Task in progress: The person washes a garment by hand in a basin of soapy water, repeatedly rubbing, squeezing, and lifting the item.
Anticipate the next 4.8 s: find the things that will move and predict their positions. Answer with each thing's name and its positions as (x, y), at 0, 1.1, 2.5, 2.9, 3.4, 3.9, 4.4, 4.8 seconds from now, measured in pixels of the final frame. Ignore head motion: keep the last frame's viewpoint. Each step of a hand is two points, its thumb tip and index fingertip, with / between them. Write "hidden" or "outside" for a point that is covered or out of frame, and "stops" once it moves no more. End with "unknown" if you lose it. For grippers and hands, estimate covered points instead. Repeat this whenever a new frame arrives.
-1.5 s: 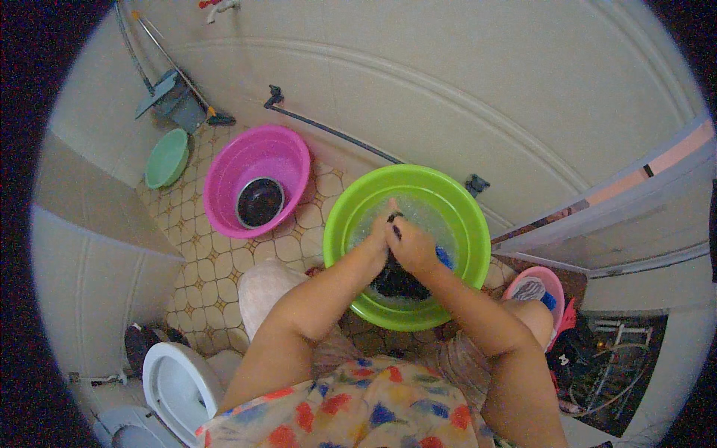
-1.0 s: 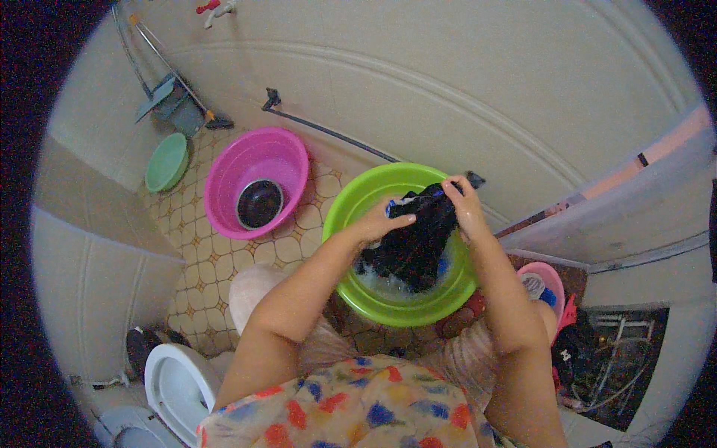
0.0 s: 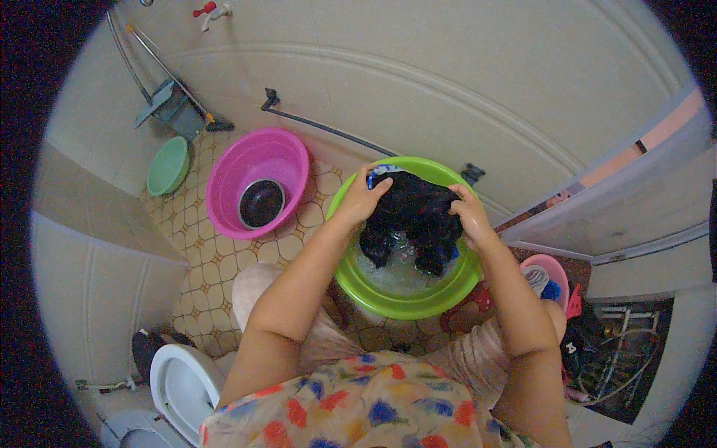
black garment with blue and gray trim: (411, 218) (404, 219) (403, 224) (410, 243) (404, 243) (408, 258) (400, 251) (394, 255)
left hand: (390, 181)/(382, 170) (387, 185)/(387, 175) (375, 177)/(383, 177) (396, 227)/(398, 201) (391, 194)/(398, 191) (401, 201)/(415, 207) (382, 214)/(385, 207) (389, 193)/(401, 199)
right hand: (450, 210)/(445, 192) (432, 203)/(441, 201) (437, 209)/(429, 205) (416, 227)/(421, 203) (406, 202)/(415, 198) (404, 206)/(409, 209) (411, 229)/(423, 212) (391, 217)/(398, 217)

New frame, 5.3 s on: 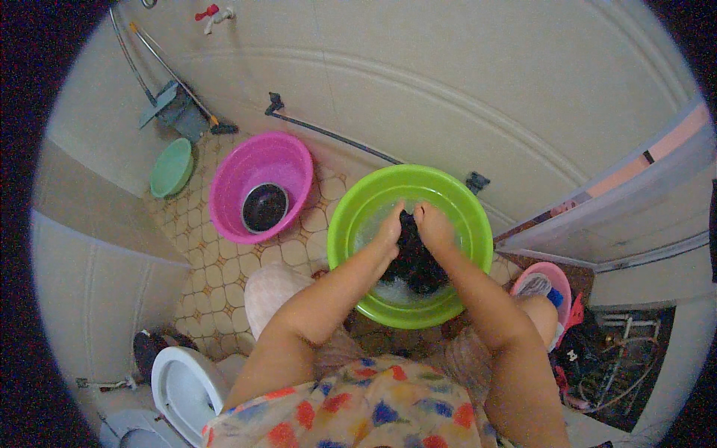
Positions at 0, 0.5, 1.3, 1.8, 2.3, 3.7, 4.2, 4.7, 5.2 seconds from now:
black garment with blue and gray trim: (411, 258) (408, 258) (418, 256) (402, 224) (411, 219) (404, 231) (422, 225) (412, 232) (405, 230)
left hand: (403, 203)/(417, 210) (396, 219)/(398, 209) (403, 202)/(419, 210) (377, 177)/(400, 183) (378, 185)/(376, 175) (419, 201)/(426, 200) (419, 206)/(418, 193) (393, 187)/(397, 192) (393, 178)/(400, 180)
right hand: (415, 211)/(422, 213) (417, 227)/(428, 216) (423, 208)/(423, 210) (408, 243)/(421, 244) (456, 203)/(453, 202) (417, 226)/(415, 202) (463, 181)/(439, 183) (444, 221)/(458, 234) (433, 224)/(430, 199)

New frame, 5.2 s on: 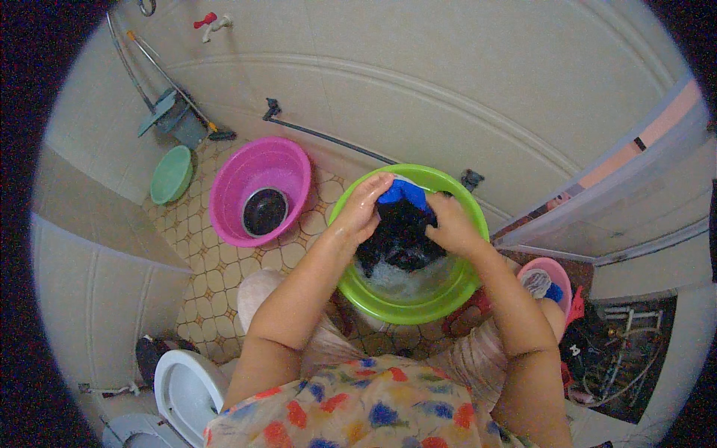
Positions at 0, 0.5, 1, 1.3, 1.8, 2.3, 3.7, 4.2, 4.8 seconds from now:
black garment with blue and gray trim: (402, 227) (404, 240) (414, 223) (401, 229) (417, 228) (410, 234) (429, 243) (412, 243) (408, 261)
left hand: (388, 176)/(395, 178) (408, 194)/(408, 193) (389, 191)/(390, 183) (395, 184)/(404, 179) (398, 197)/(397, 194) (400, 180)/(405, 177) (414, 249)/(418, 244) (393, 198)/(396, 204) (391, 230)/(396, 214)
right hand: (429, 221)/(426, 197) (423, 214)/(425, 213) (464, 186)/(466, 190) (411, 235)/(411, 214) (437, 203)/(441, 189) (416, 229)/(421, 204) (447, 197)/(445, 185) (427, 213)/(417, 197) (416, 240)/(414, 217)

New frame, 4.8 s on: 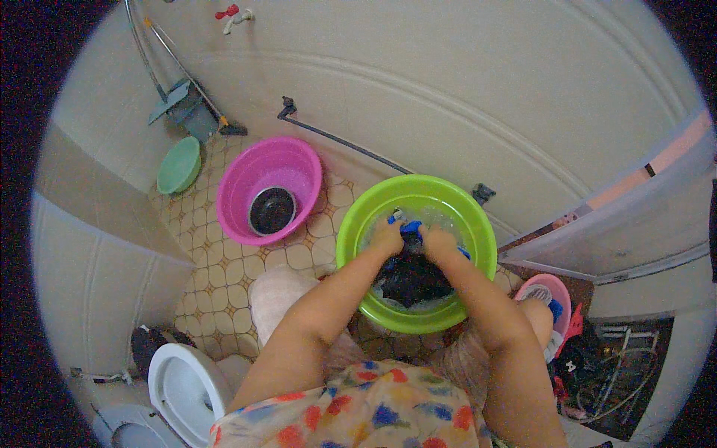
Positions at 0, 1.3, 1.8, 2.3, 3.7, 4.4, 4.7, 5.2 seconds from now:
black garment with blue and gray trim: (412, 270) (412, 265) (419, 258) (418, 257) (416, 279) (428, 275) stops
left hand: (397, 239)/(403, 223) (407, 201)/(406, 195) (412, 219)/(415, 208) (411, 209)/(406, 200) (417, 212)/(431, 216) (429, 211)/(440, 219) (426, 217)/(434, 221) (424, 211)/(436, 220)
right hand: (422, 250)/(421, 226) (426, 235)/(420, 235) (456, 207)/(451, 205) (440, 205)/(444, 204) (412, 219)/(416, 214) (429, 213)/(430, 214) (423, 219)/(425, 220) (426, 217)/(430, 208)

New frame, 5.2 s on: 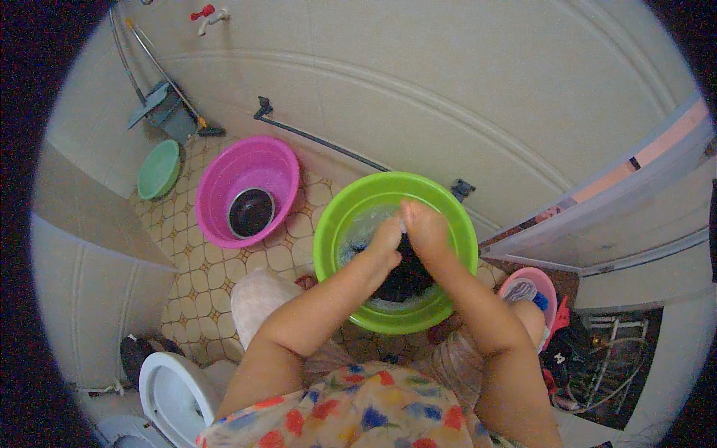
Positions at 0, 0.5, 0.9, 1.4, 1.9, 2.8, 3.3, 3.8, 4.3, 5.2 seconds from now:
black garment with blue and gray trim: (404, 274) (402, 258) (401, 252) (402, 257) (407, 246) (406, 247) (399, 257) (391, 270) (398, 273) (397, 278)
left hand: (403, 209)/(416, 217) (386, 195)/(399, 203) (407, 212)/(402, 182) (401, 203)/(399, 196) (399, 203)/(396, 195) (402, 212)/(400, 204) (390, 214)/(384, 195) (384, 221)/(378, 215) (401, 211)/(413, 212) (401, 204)/(416, 209)
right hand: (405, 215)/(409, 205) (417, 193)/(412, 199) (435, 186)/(413, 198) (422, 212)/(417, 209) (462, 192)/(460, 187) (460, 188)/(456, 187) (407, 207)/(418, 193) (394, 222)/(399, 215) (399, 208)/(401, 207) (391, 225)/(395, 228)

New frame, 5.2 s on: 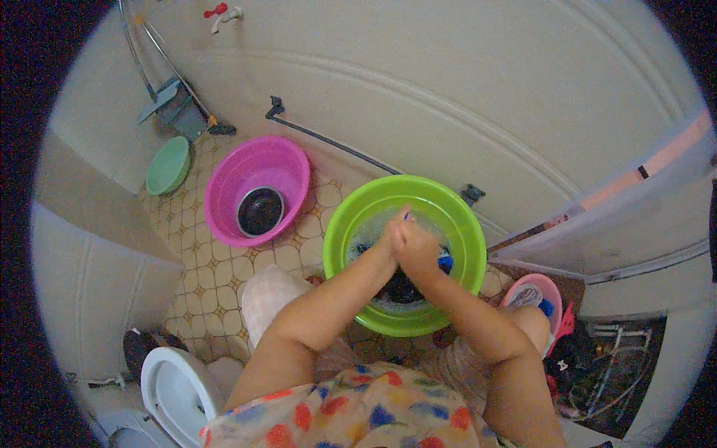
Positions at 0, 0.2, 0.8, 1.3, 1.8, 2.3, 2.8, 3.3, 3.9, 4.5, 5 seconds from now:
black garment with blue and gray trim: (402, 282) (412, 277) (398, 285) (400, 282) (412, 276) (409, 275) (408, 279) (395, 284) (403, 263) (393, 280) (392, 283)
left hand: (407, 208)/(422, 213) (415, 216)/(427, 218) (404, 216)/(414, 216) (405, 211)/(420, 218) (412, 209)/(421, 215) (410, 206)/(420, 213) (411, 209)/(420, 216) (400, 208)/(414, 213) (389, 213)/(385, 210) (384, 208)/(396, 217) (391, 212)/(404, 213)
right hand: (398, 229)/(401, 232) (411, 209)/(418, 217) (392, 231)/(398, 234) (392, 234)/(398, 231) (409, 210)/(413, 213) (410, 205)/(414, 206) (405, 215)/(410, 221) (385, 225)/(394, 227) (405, 219)/(417, 216) (378, 231)/(383, 232) (381, 226)/(387, 226)

